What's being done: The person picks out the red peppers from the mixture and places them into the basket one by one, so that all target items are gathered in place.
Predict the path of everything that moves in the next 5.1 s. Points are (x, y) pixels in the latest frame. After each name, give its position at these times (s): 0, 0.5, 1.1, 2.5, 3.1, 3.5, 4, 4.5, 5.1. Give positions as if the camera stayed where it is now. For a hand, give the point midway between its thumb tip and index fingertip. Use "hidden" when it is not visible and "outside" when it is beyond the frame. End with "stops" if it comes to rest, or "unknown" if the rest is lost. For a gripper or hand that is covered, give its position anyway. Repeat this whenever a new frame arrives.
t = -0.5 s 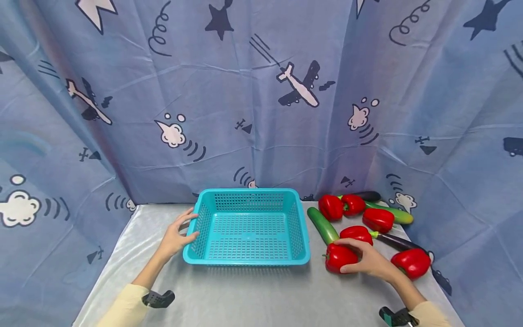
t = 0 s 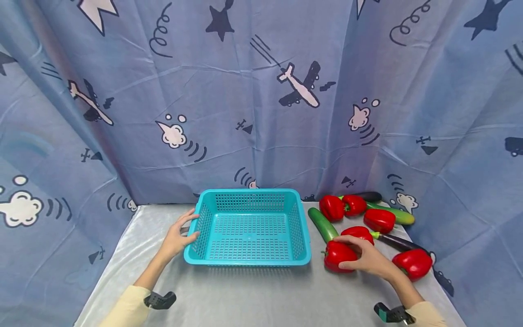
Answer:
red bell pepper: (340, 257) (335, 244) (327, 226) (302, 220) (279, 215) (261, 210) (250, 212) (242, 214) (241, 218)
right hand: (345, 250) (344, 234) (337, 215) (313, 212) (291, 207) (272, 202) (261, 205) (253, 206) (251, 210)

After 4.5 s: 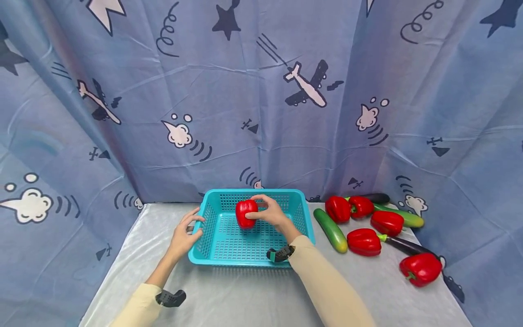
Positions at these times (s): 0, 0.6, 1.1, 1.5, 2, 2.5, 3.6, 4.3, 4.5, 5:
right hand: (258, 206) (256, 210) (255, 211) (257, 208) (263, 207) (272, 205) (297, 208) (326, 214) (334, 216) (352, 223)

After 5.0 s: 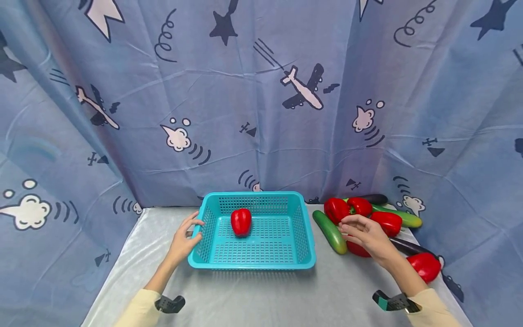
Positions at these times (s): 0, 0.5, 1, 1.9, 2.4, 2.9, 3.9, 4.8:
red bell pepper: (361, 245) (361, 245) (361, 245) (361, 245) (362, 242) (361, 242) (366, 236) (354, 224)
right hand: (350, 224) (376, 226) (380, 230) (376, 235) (376, 236) (376, 235) (380, 229) (369, 217)

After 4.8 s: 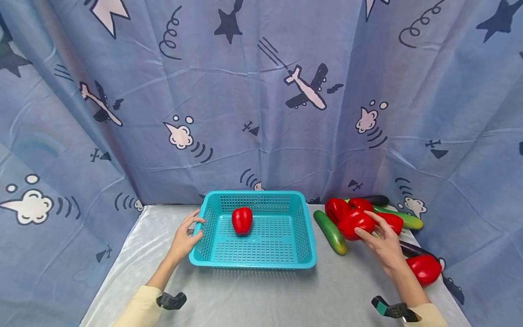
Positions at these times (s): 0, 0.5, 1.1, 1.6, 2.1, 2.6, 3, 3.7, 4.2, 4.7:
red bell pepper: (356, 224) (342, 217) (323, 211) (309, 209) (294, 206) (282, 205) (276, 204) (269, 208) (266, 212) (265, 216)
right hand: (370, 218) (356, 212) (337, 204) (323, 200) (307, 198) (294, 197) (288, 196) (282, 199) (278, 204) (276, 207)

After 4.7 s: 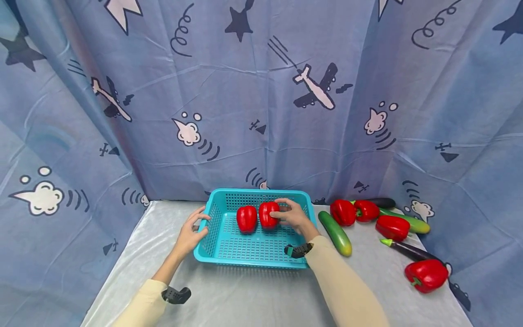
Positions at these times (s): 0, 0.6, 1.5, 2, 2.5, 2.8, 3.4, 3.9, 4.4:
right hand: (281, 207) (279, 210) (284, 207) (286, 202) (291, 204) (295, 206) (313, 210) (331, 208) (343, 209)

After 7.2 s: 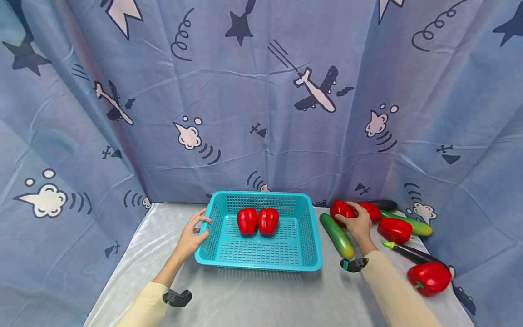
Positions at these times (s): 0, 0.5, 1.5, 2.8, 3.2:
red bell pepper: (342, 213) (342, 214) (345, 214) (338, 208) (325, 210)
right hand: (351, 209) (352, 209) (353, 207) (352, 200) (339, 201)

